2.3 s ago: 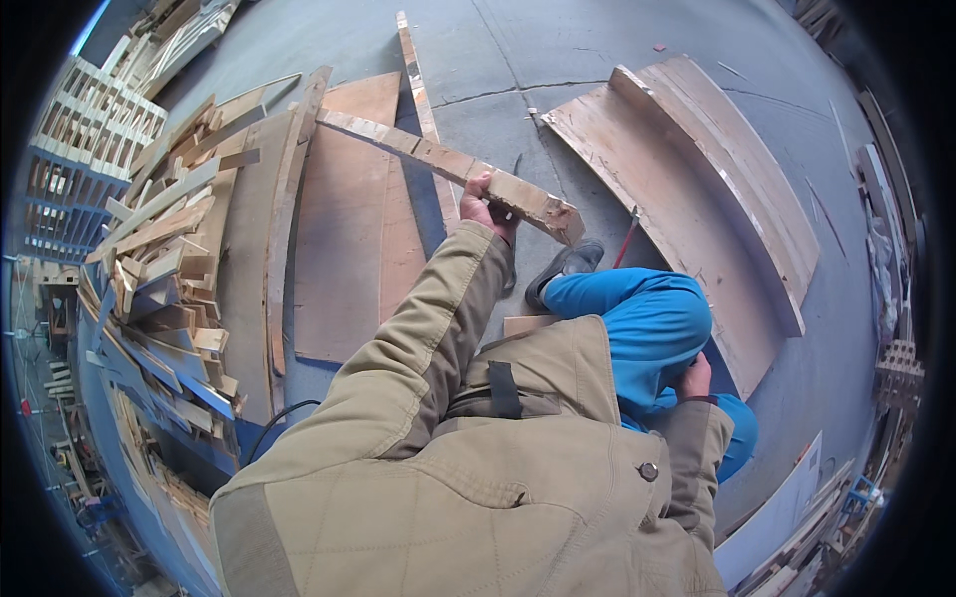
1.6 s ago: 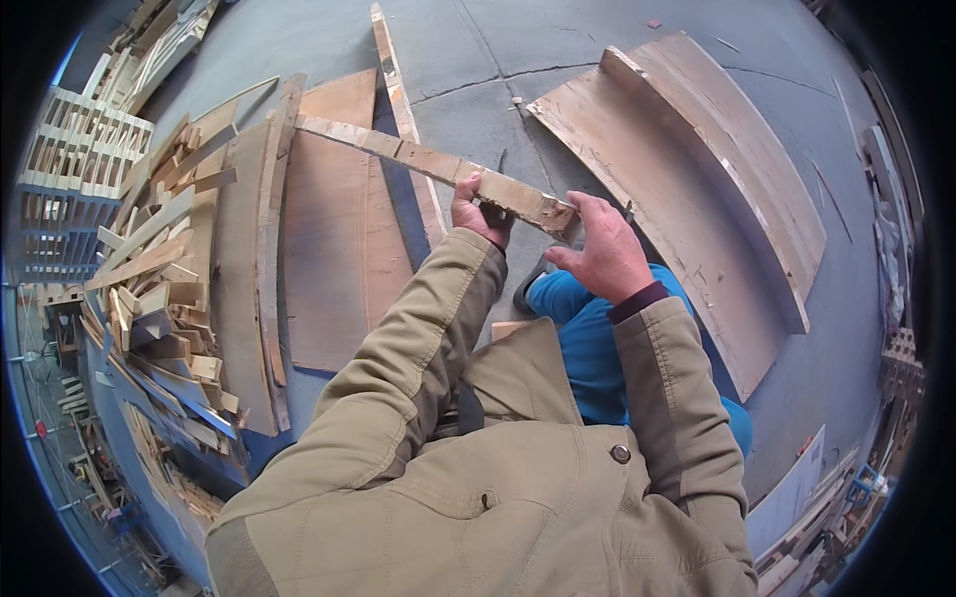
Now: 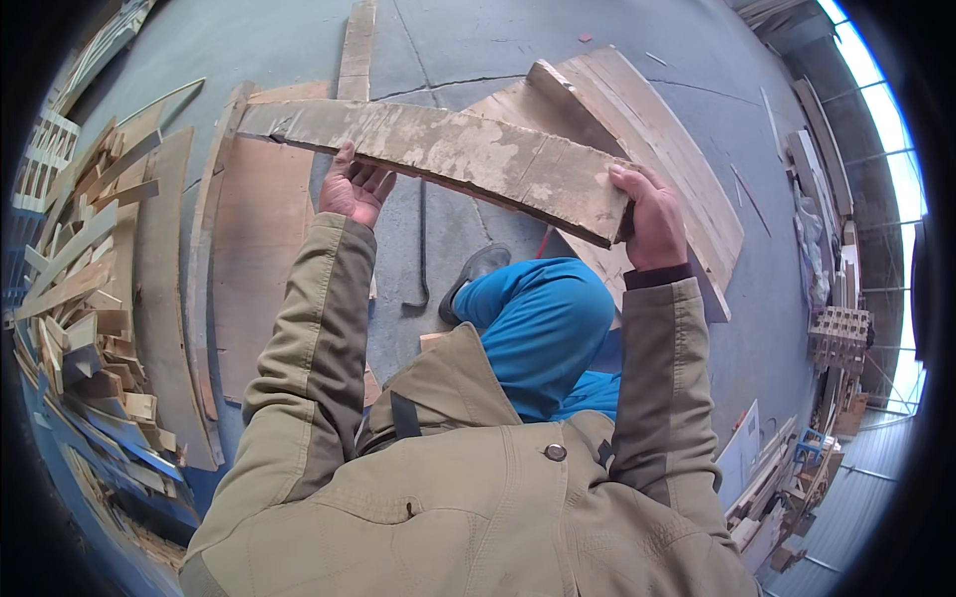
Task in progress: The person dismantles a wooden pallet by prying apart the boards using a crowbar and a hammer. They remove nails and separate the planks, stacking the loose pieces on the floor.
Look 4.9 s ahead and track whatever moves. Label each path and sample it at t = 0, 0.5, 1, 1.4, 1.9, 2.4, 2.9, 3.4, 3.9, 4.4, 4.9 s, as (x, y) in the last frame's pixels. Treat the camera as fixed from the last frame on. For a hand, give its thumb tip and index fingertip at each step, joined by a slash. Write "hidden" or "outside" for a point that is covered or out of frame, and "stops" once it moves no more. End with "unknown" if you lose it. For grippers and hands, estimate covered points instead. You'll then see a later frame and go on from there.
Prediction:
long wooden plank with white stains and writing: (411, 140) (427, 129) (425, 129) (411, 135) (389, 124) (447, 121) (454, 167) (461, 169) (464, 183) (461, 191) (462, 195)
left hand: (342, 141)/(361, 147) (369, 120)/(372, 124) (371, 117)/(372, 122) (344, 131)/(368, 145) (351, 119)/(358, 117) (442, 121)/(455, 124) (530, 196)/(539, 201) (521, 202)/(525, 209) (461, 185)/(457, 199) (460, 190)/(461, 195) (459, 191)/(464, 193)
right hand: (618, 172)/(605, 167) (644, 152)/(636, 167) (650, 156)/(642, 168) (649, 165)/(636, 167) (688, 156)/(665, 148) (871, 244)/(840, 215) (746, 317)/(737, 327) (727, 316)/(720, 317) (712, 326)/(706, 327) (700, 337)/(696, 341) (698, 336)/(694, 342)

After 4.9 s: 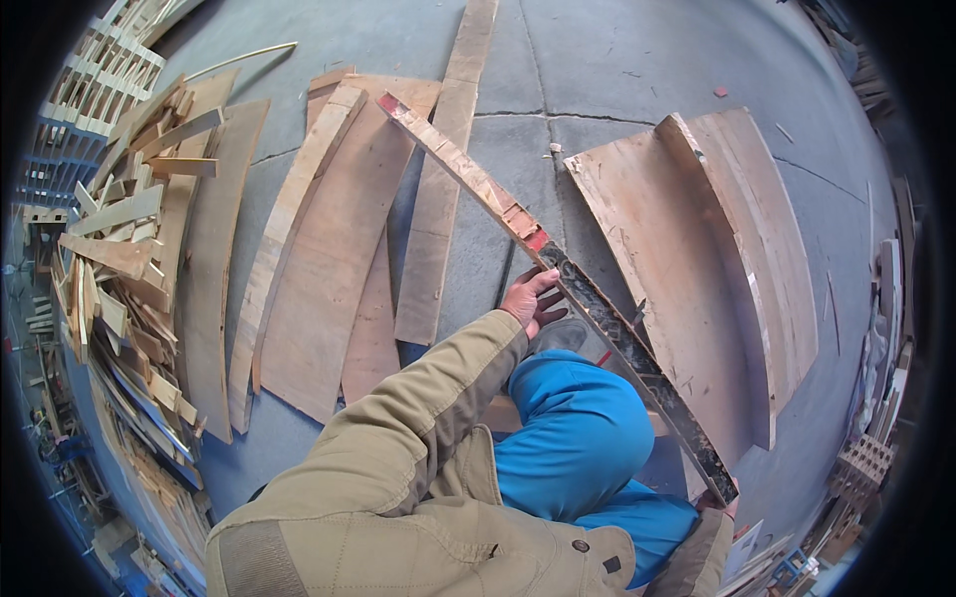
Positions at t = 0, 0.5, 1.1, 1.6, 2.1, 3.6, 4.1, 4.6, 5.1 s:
long wooden plank with white stains and writing: (556, 263) (552, 196) (546, 169) (475, 236) (339, 277) (344, 268) stops
left hand: (553, 272)/(558, 270) (544, 191)/(550, 198) (622, 298)/(616, 287) (513, 350)/(529, 338) (295, 374)/(315, 354) (384, 414)/(364, 390) (368, 439)/(350, 418) (324, 411)/(298, 387) (294, 354)/(263, 334)
right hand: (734, 473)/(728, 479) (729, 439)/(718, 449) (736, 388)/(725, 391) (652, 505)/(634, 491) (613, 540)/(596, 521) (564, 452)/(551, 436) (666, 439)/(653, 426) (673, 424)/(668, 417) (726, 418)/(724, 409)

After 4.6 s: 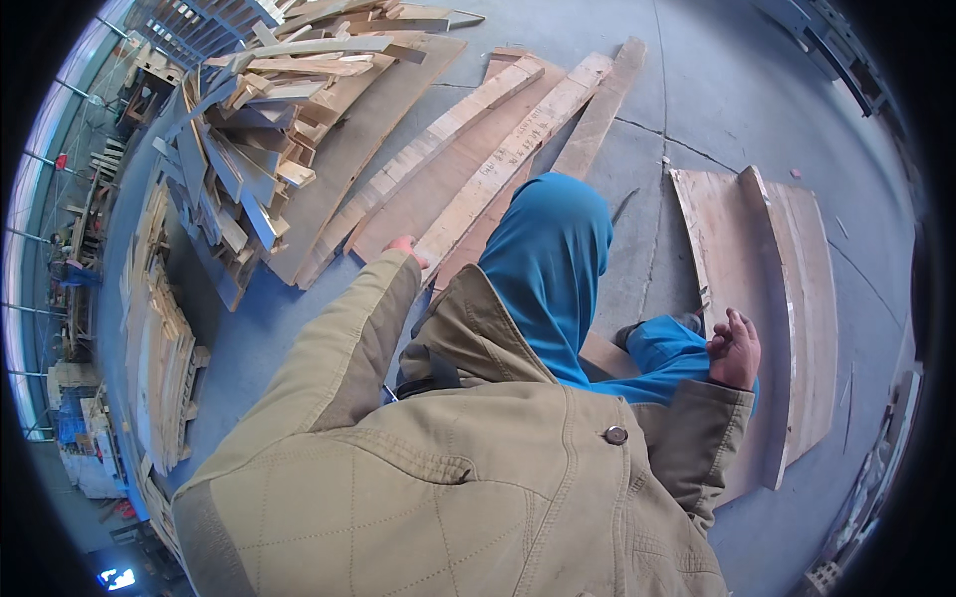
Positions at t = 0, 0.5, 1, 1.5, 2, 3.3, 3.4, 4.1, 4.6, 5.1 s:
long plain pale wooden plank: (400, 164) (400, 164) (404, 167) (407, 167) (412, 178) (413, 189) (406, 195) (371, 195) (469, 139) (495, 136)
left hand: (426, 266)/(409, 242) (406, 228)/(383, 204) (395, 201)/(375, 180) (393, 201)/(374, 186) (415, 210)/(394, 197) (401, 234)/(391, 221) (395, 237)/(385, 222) (383, 219)/(374, 193) (507, 140)/(514, 130) (577, 170)/(582, 164)
right hand: (736, 312)/(731, 310) (773, 319)/(771, 318) (807, 407)/(806, 411) (794, 411)/(797, 418) (792, 405)/(796, 412) (773, 383)/(770, 388) (771, 376)/(768, 381) (768, 358)/(766, 360) (769, 359)/(767, 361) (762, 378)/(761, 379)

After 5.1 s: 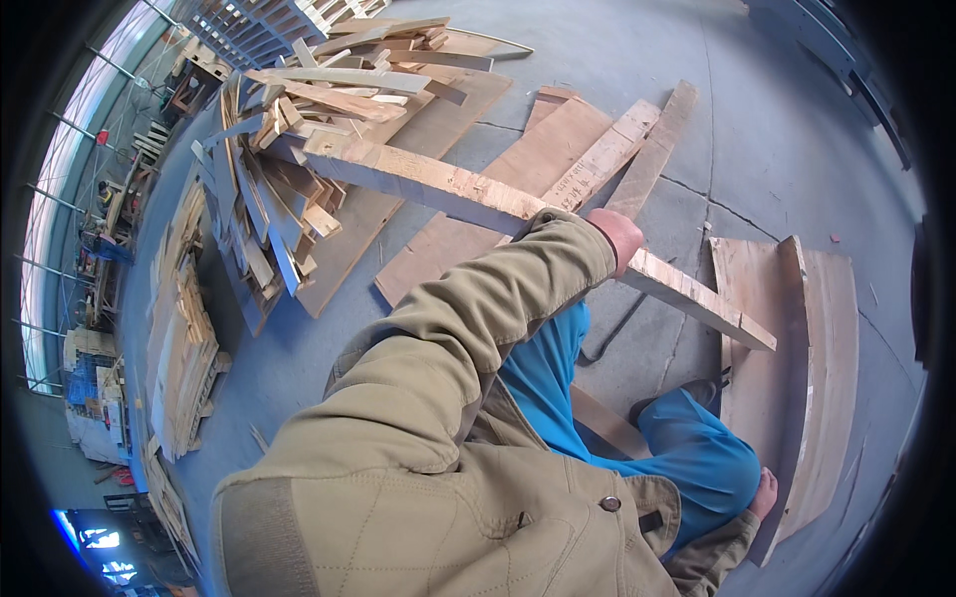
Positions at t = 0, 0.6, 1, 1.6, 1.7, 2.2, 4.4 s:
long plain pale wooden plank: (530, 213) (612, 259) (618, 266) (610, 265) (601, 266) (607, 283) (627, 313)
left hand: (613, 258)/(620, 250) (595, 255)/(600, 242) (583, 266)/(593, 242) (580, 267)/(588, 243) (578, 266)/(584, 244) (569, 267)/(573, 258) (680, 215)/(727, 234)
right hand: (767, 470)/(766, 469) (757, 341)/(755, 342) (692, 333)/(673, 341) (686, 318)/(654, 302) (685, 316)/(656, 301) (669, 316)/(662, 310) (668, 318)/(662, 330)

